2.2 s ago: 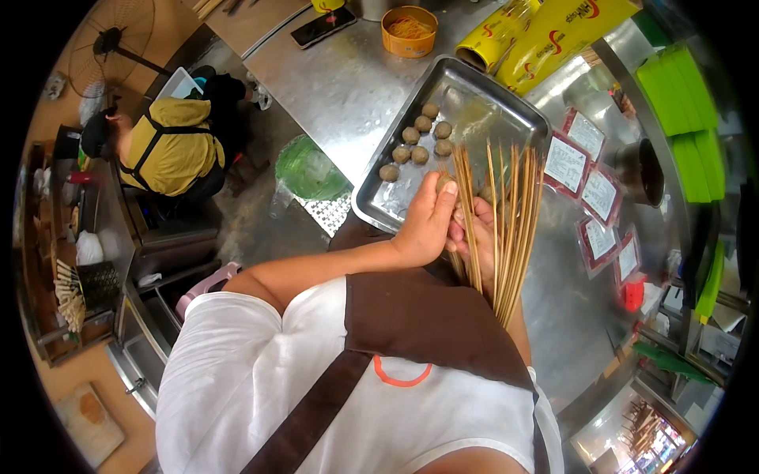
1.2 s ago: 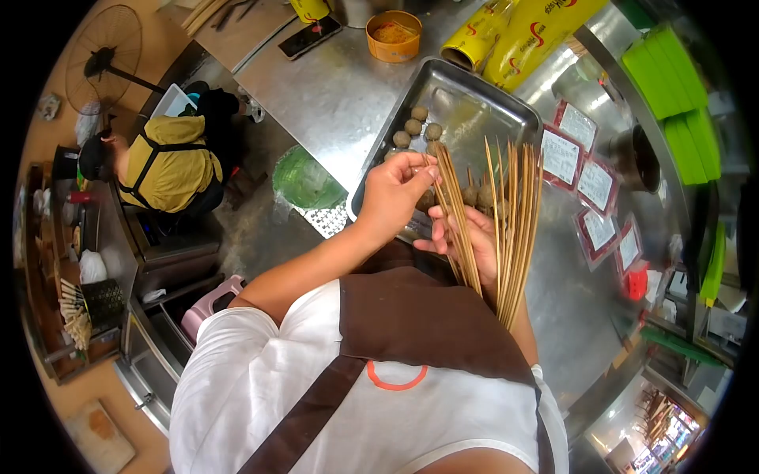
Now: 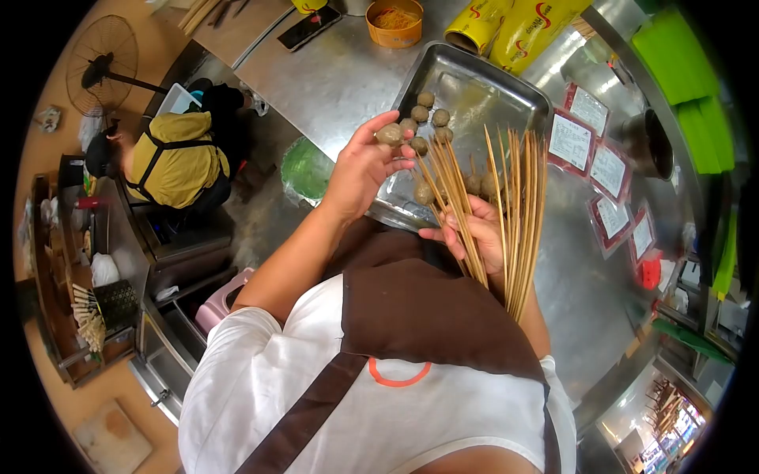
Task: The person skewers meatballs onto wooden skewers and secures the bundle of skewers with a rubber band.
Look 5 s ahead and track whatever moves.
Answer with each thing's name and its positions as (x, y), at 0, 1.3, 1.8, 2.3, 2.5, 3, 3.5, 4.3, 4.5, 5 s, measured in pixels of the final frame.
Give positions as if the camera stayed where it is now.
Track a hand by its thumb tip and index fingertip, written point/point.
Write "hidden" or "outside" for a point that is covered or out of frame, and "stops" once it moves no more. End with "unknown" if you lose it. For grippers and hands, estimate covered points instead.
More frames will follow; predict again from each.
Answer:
grey-brown meatball: (389, 134) (416, 140) (422, 142) (426, 154) (429, 160) (443, 177) (437, 185) (443, 189) hidden hidden
left hand: (391, 145)/(394, 114) (399, 123)/(423, 125) (418, 135)/(433, 134) (430, 153)/(439, 151) (434, 158)/(443, 156) (448, 176)/(454, 177) (442, 179)/(436, 179) (434, 171)/(411, 140) (430, 173)/(416, 140) (443, 167)/(433, 126)
right hand: (452, 213)/(444, 214) (458, 210)/(448, 200) (456, 209)/(453, 206) (461, 209)/(447, 192) (462, 209)/(451, 195) (462, 204)/(458, 200) (466, 204)/(454, 196) (469, 205)/(445, 197) (464, 207)/(447, 199) (454, 205)/(436, 210)

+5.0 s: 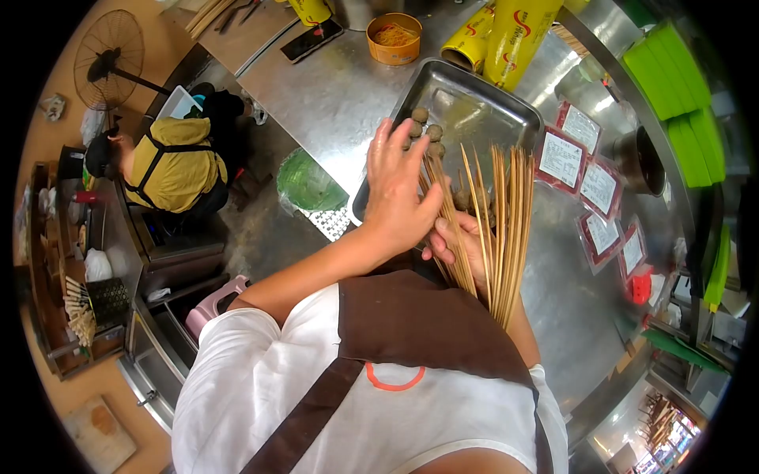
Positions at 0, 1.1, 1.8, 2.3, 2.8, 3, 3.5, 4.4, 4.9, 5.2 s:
left hand: (432, 182)/(423, 143) (406, 175)/(413, 152) (429, 166)/(421, 166) (430, 170)/(424, 168) (429, 170)/(428, 166) (427, 173)/(425, 168) (398, 171)/(409, 154) (402, 140)/(409, 134) (406, 138)/(419, 143) (404, 135)/(423, 144)
right hand: (442, 219)/(425, 224) (458, 211)/(454, 219) (453, 210)/(447, 214) (452, 211)/(444, 215) (450, 209)/(444, 209) (447, 213)/(447, 220) (453, 214)/(448, 214) (449, 217)/(445, 209) stops

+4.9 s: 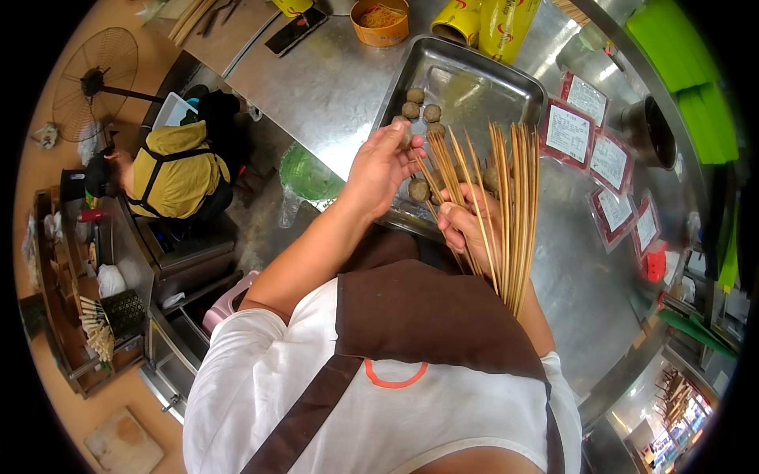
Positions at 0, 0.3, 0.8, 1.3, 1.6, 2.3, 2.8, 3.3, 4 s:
grey-brown meatball: (403, 137) (407, 135) (411, 138) (420, 144) (420, 138) (430, 156) (438, 168) (443, 176) (431, 181)
left hand: (398, 124)/(414, 128) (395, 122)/(417, 129) (404, 123)/(422, 135) (414, 128)/(424, 136) (413, 121)/(428, 130) (417, 143)/(436, 150) (423, 155)/(442, 162) (447, 165)/(457, 177) (435, 171)/(427, 181)
right hand: (448, 206)/(442, 197) (446, 206)/(443, 199) (450, 205)/(445, 201) (450, 205)/(446, 197) (452, 203)/(448, 196) (453, 202)/(447, 193) (454, 203)/(448, 194) (460, 197)/(457, 196) (468, 191)/(462, 191)

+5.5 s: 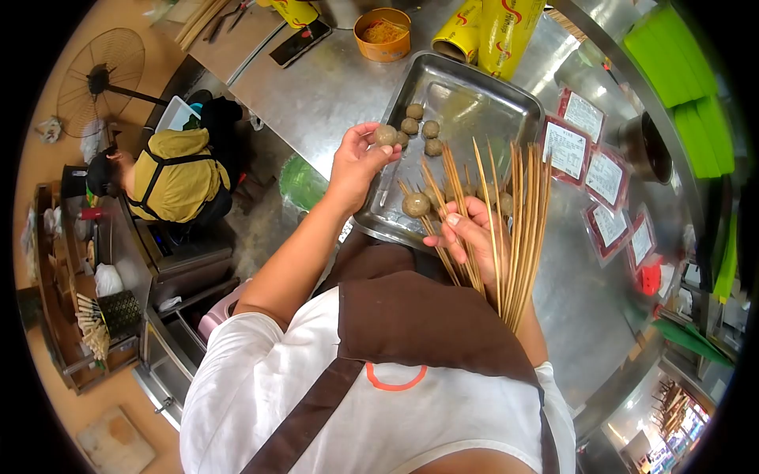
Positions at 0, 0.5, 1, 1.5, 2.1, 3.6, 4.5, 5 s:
bundle of wooden skewers: (498, 231) (499, 231) (499, 231) (502, 230) (502, 231) (505, 233) (515, 236) (512, 234)
grey-brown meatball: (384, 136) (409, 139) (412, 142) (427, 146) (426, 153) (445, 190) (442, 194) (438, 199)
left hand: (386, 144)/(381, 126) (390, 132)/(415, 131) (400, 128)/(427, 134) (423, 139)/(439, 144) (416, 133)/(435, 147) (453, 186)/(449, 192) (433, 168)/(414, 138) (447, 161)/(441, 161)
right hand: (454, 213)/(444, 213) (452, 216)/(443, 216) (453, 213)/(443, 216) (458, 213)/(452, 218) (455, 210)/(448, 217) (461, 209)/(455, 220) (477, 203)/(463, 202) (469, 205)/(458, 200)

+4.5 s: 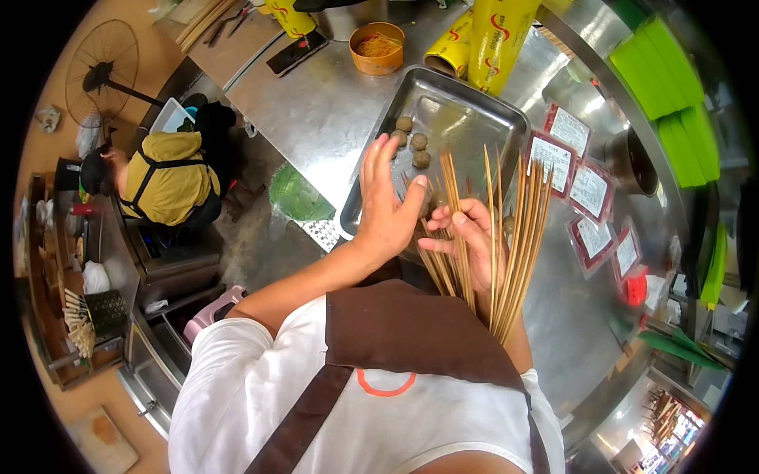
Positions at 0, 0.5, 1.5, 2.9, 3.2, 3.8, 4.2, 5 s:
bundle of wooden skewers: (496, 245) (493, 244) (489, 240) (482, 234) (485, 236) (491, 230) stops
grey-brown meatball: (425, 204) (421, 208) (417, 207) (408, 204) (407, 206) (411, 204) hidden hidden
grey-brown meatball: (388, 149) (388, 149) (388, 149) (369, 127) (382, 137) (411, 146) (415, 147) (432, 177)
left hand: (417, 179)/(400, 149) (430, 173)/(425, 173) (429, 177)/(430, 179) (355, 123)/(379, 115) (362, 123)/(398, 125) (400, 124)/(425, 148) (406, 130)/(422, 147) (440, 172)/(436, 190)
right hand: (458, 212)/(445, 212) (451, 215)/(441, 210) (449, 214)/(441, 217) (442, 215)/(436, 222) (444, 217)/(440, 232) (447, 215)/(440, 225) (445, 215)/(439, 224) (451, 215)/(447, 217)

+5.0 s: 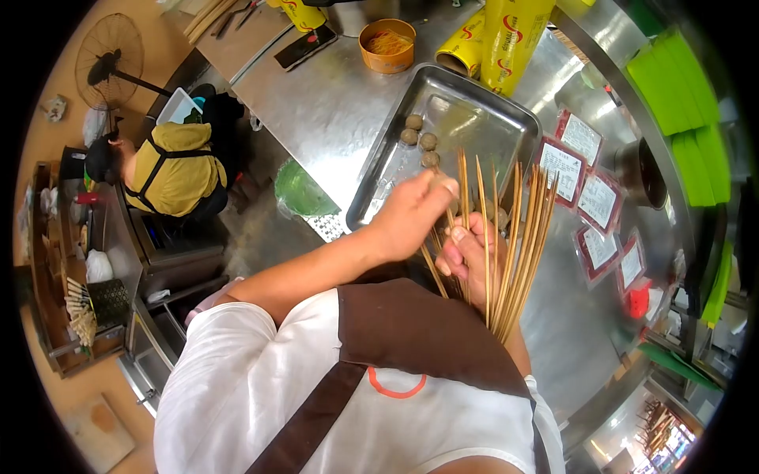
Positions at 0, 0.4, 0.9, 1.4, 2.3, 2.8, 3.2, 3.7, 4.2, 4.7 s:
grey-brown meatball: (440, 186) (446, 198) (436, 201) (435, 208) (431, 204) (433, 202) (427, 205) (434, 203) hidden hidden
grey-brown meatball: (409, 136) (409, 136) (409, 136) (409, 136) (409, 136) (413, 122) (407, 144) (419, 149) (428, 154) (435, 163)
left hand: (448, 181)/(443, 198) (455, 196)/(441, 211) (447, 200)/(430, 209) (445, 180)/(436, 144) (402, 139)/(404, 124) (416, 131)/(416, 128) (394, 126)/(423, 141) (411, 125)/(432, 154) (424, 141)/(427, 156) (435, 152)/(432, 169)
right hand: (457, 225)/(453, 227) (458, 224)/(455, 227) (459, 224)/(450, 221) (460, 226)/(438, 222) (454, 223)/(447, 219) (457, 220)/(447, 218) (446, 228)/(440, 223) (450, 228)/(444, 225) (450, 228)/(446, 226) (458, 227)/(452, 222)

